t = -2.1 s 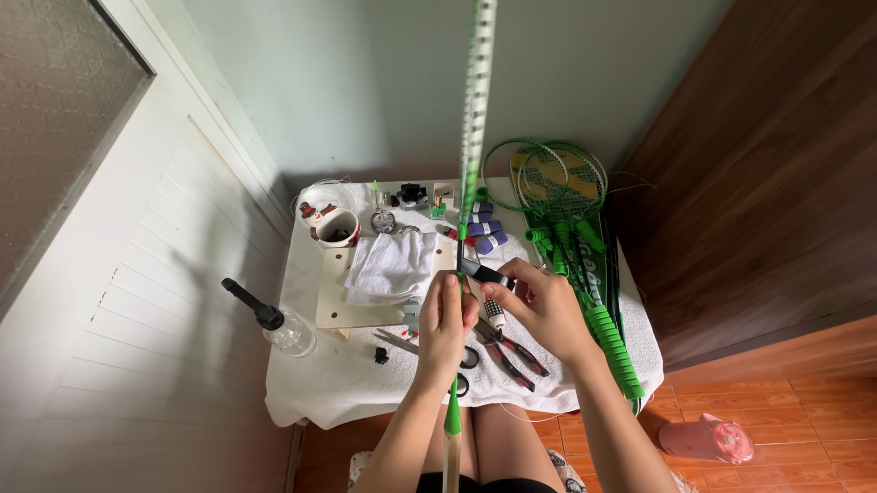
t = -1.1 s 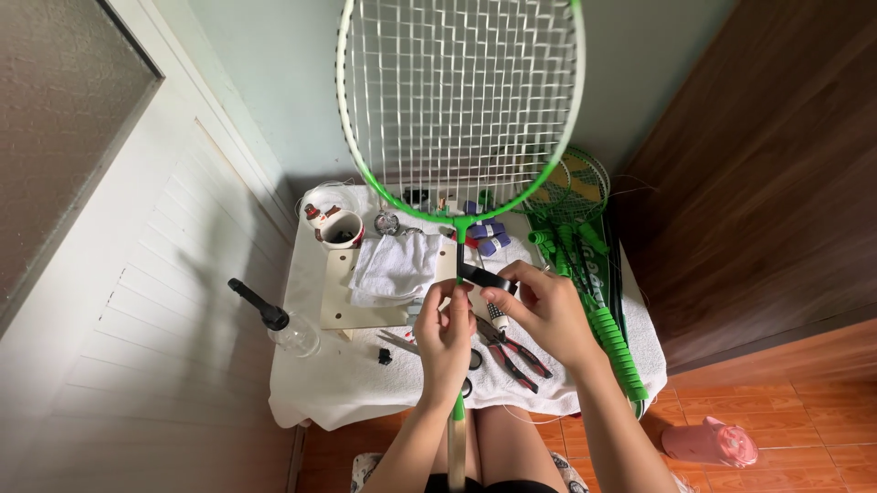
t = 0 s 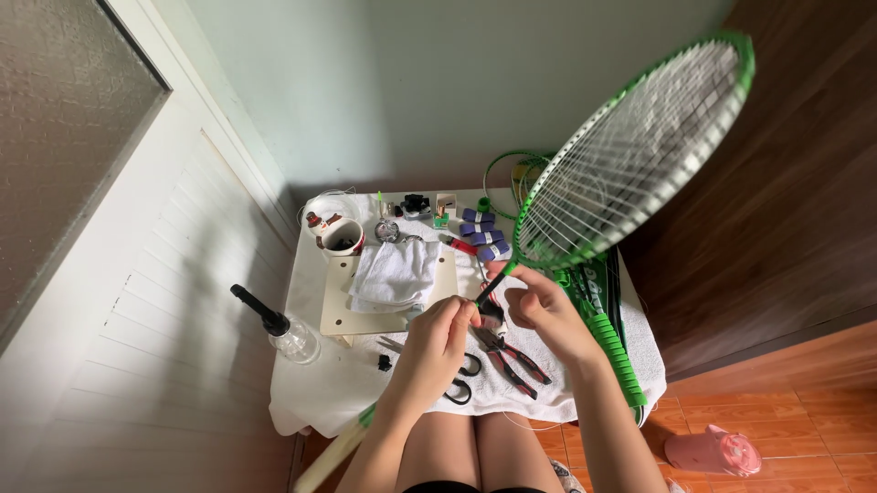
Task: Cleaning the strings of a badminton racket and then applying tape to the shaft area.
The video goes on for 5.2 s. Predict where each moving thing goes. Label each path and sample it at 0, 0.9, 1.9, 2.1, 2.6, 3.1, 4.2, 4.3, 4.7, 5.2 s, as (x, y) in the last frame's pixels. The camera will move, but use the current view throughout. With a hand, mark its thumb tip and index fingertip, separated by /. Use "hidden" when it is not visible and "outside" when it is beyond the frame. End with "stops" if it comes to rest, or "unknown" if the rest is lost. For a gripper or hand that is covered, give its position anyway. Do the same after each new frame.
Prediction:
green and white badminton racket: (504, 273) (482, 218) (484, 219) (488, 226) (499, 225) (480, 222) (468, 231) (467, 227) (476, 232) (470, 246)
roll of black tape: (492, 314) (475, 272) (490, 265) (490, 268) (499, 277) (509, 282) (490, 283) (490, 280) (487, 284) (485, 291)
left hand: (467, 306)/(468, 318) (437, 337)/(433, 336) (446, 338)/(460, 359) (446, 343)/(454, 373) (467, 339)/(485, 376) (460, 328)/(460, 330) (461, 332)/(465, 328) (457, 330)/(466, 327) (454, 329)/(469, 345) (450, 326)/(473, 338)
right hand: (518, 296)/(496, 277) (488, 281)/(481, 240) (489, 263)/(473, 258) (491, 268)/(475, 265) (497, 266)/(486, 263) (487, 289)/(496, 255) (484, 283)/(472, 262) (482, 283)/(470, 264) (482, 286)/(472, 276) (477, 293)/(468, 281)

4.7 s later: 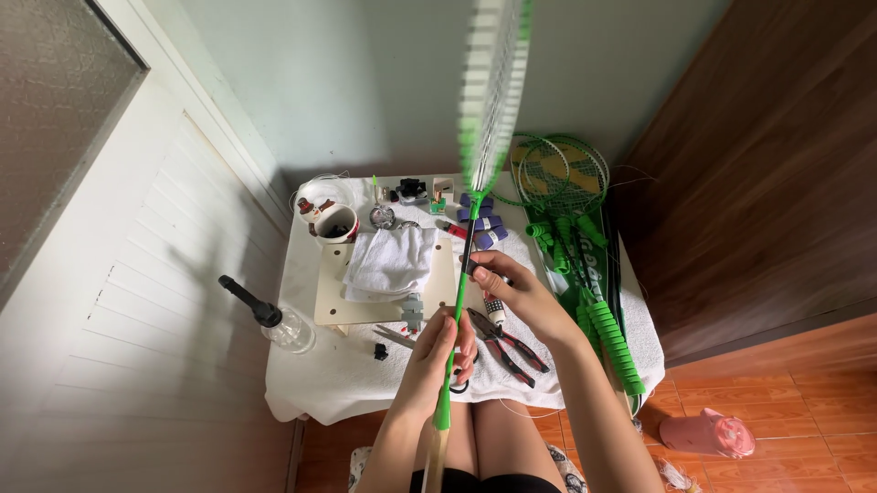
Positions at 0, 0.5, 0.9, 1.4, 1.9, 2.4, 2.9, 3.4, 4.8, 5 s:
green and white badminton racket: (473, 219) (466, 233) (457, 234) (465, 234) (466, 237) (478, 241) (508, 242) (493, 235) (479, 221) (464, 214)
roll of black tape: (484, 273) (482, 280) (483, 281) (476, 288) (488, 297) (482, 297) (483, 299) (475, 292) (477, 292) (486, 292)
left hand: (451, 319)/(465, 335) (447, 316)/(469, 327) (446, 316)/(460, 333) (449, 313)/(453, 310) (440, 311)/(457, 328) (447, 313)/(464, 334) (465, 332)/(451, 314) (441, 318)/(439, 316) (456, 308)/(458, 305) (447, 304)/(449, 301)
right hand: (479, 274)/(469, 265) (473, 282)/(464, 270) (466, 286)/(459, 272) (478, 296)/(466, 279) (477, 313)/(471, 283) (471, 302)/(452, 276) (477, 288)/(472, 280) (470, 300)/(464, 285) (471, 302)/(462, 272) (477, 318)/(481, 280)

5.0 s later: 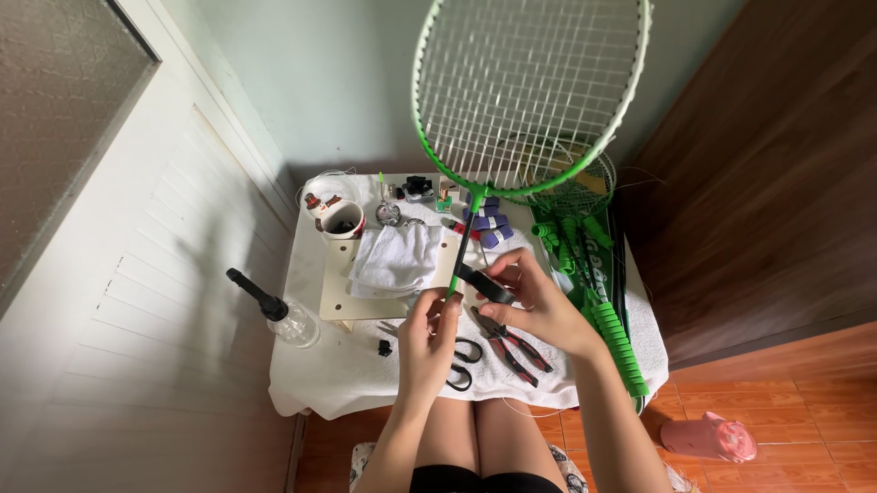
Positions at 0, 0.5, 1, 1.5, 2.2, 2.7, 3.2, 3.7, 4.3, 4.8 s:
green and white badminton racket: (474, 211) (460, 203) (457, 205) (459, 205) (450, 207) (466, 214) (513, 240) (523, 229) (510, 217) (512, 210)
roll of black tape: (495, 290) (496, 302) (500, 299) (498, 293) (492, 293) (487, 297) (477, 315) (504, 242) (478, 278) (481, 290)
left hand: (455, 301)/(457, 298) (444, 297)/(450, 299) (438, 298)/(457, 313) (453, 294)/(454, 299) (439, 291)/(458, 310) (457, 291)/(442, 249) (465, 291)/(464, 275) (460, 334)/(449, 307) (444, 314)/(441, 311) (450, 317)/(456, 330)
right hand: (485, 316)/(490, 278) (494, 322)/(500, 308) (500, 311)/(506, 305) (500, 305)/(505, 300) (493, 307)/(500, 300) (491, 313)/(497, 306) (506, 309)/(489, 287) (514, 239)/(500, 246) (472, 290)/(464, 270) (480, 281)/(463, 271)

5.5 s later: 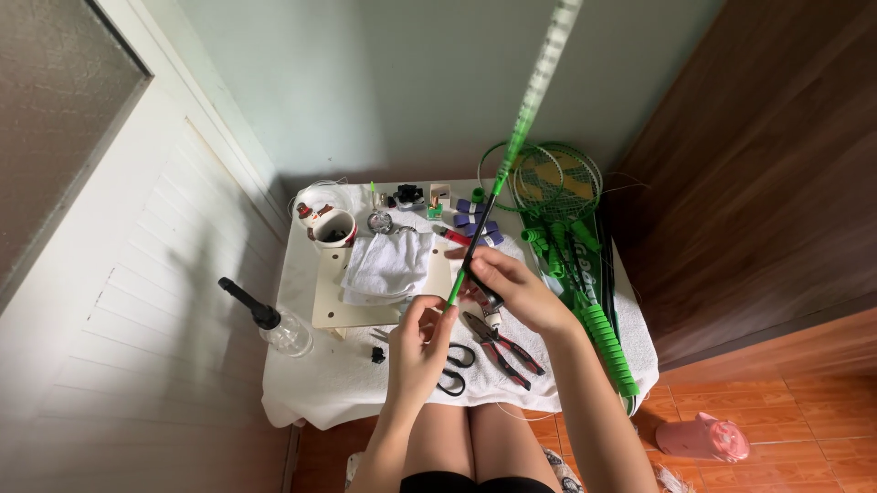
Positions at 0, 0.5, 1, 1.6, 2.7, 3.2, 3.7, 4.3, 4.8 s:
green and white badminton racket: (495, 194) (489, 188) (487, 191) (484, 195) (480, 214) (524, 226) (534, 214) (507, 206) (515, 204)
roll of black tape: (486, 289) (486, 279) (487, 284) (489, 293) (484, 300) (469, 301) (488, 259) (477, 308) (484, 310)
left hand: (454, 310)/(447, 310) (447, 303)/(445, 303) (452, 313)/(458, 323) (456, 318)/(470, 334) (455, 311)/(472, 322) (455, 312)/(463, 326) (446, 330)/(431, 324) (433, 324)/(427, 321) (441, 332)/(443, 331)
right hand: (476, 264)/(461, 260) (482, 286)/(476, 274) (484, 285)/(482, 295) (484, 287)/(479, 299) (475, 297)/(469, 303) (485, 308)/(459, 272) (497, 260)/(492, 260) (474, 283)/(467, 284) (476, 283)/(468, 288)

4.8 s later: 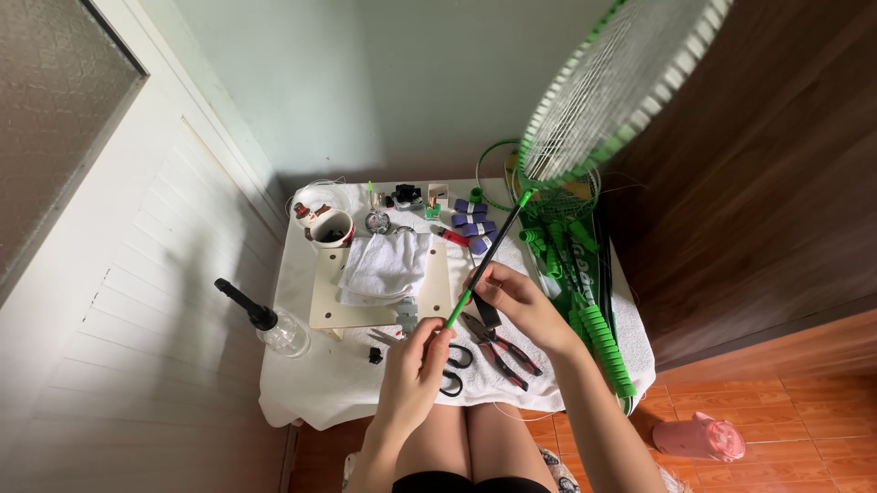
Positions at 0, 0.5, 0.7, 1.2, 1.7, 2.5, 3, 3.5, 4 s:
green and white badminton racket: (519, 207) (500, 201) (502, 202) (489, 181) (483, 175) (486, 196) (480, 187) (496, 183) (487, 184)
roll of black tape: (488, 312) (494, 313) (488, 310) (482, 296) (493, 293) (488, 305) (491, 295) stops
left hand: (445, 334)/(446, 333) (453, 334)/(469, 348) (455, 325)/(459, 311) (454, 314)/(444, 298) (451, 309)/(450, 305) (444, 320)/(460, 335) (459, 310)/(454, 307) (461, 309)/(471, 328) (460, 307)/(476, 320)
right hand: (480, 286)/(472, 291) (482, 291)/(474, 290) (481, 286)/(469, 285) (470, 321)/(474, 260) (487, 310)/(487, 308) (484, 313)/(489, 311) (484, 310)/(492, 304) stops

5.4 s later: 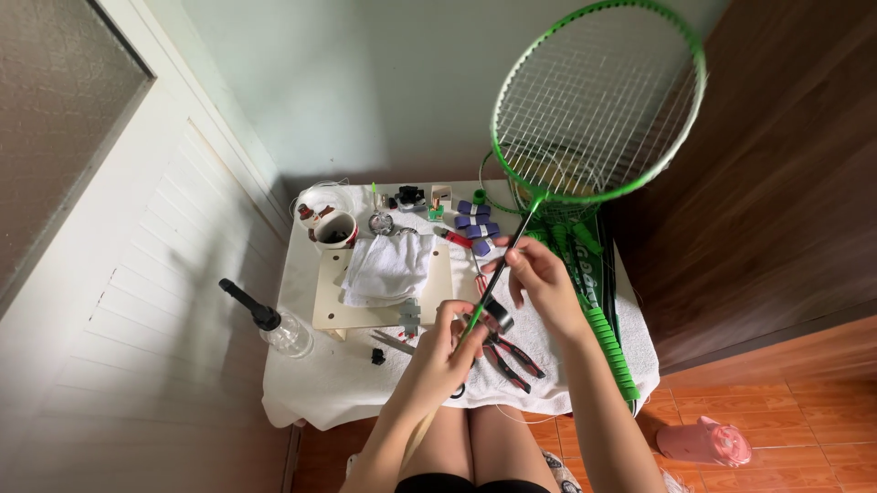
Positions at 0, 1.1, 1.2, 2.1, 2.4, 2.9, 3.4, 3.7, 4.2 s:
green and white badminton racket: (532, 211) (491, 157) (477, 152) (493, 165) (475, 166) (465, 166) (507, 173) (484, 163) (519, 173)
roll of black tape: (497, 316) (499, 276) (503, 290) (501, 295) (496, 297) (494, 295) (499, 299) (495, 299) (492, 302)
left hand: (481, 331)/(475, 321) (472, 303)/(482, 315) (464, 300)/(476, 311) (456, 306)/(473, 324) (469, 303)/(468, 303) (449, 294)/(463, 306) (470, 305)/(450, 316) (466, 306)/(459, 319) (467, 311)/(471, 319)
right hand: (512, 250)/(497, 242) (497, 292)/(509, 269) (495, 300)/(502, 278) (492, 306)/(499, 283) (486, 309)/(492, 283) (483, 306)/(487, 278) (489, 310)/(494, 282) (484, 310)/(487, 281) (484, 321)/(485, 287)

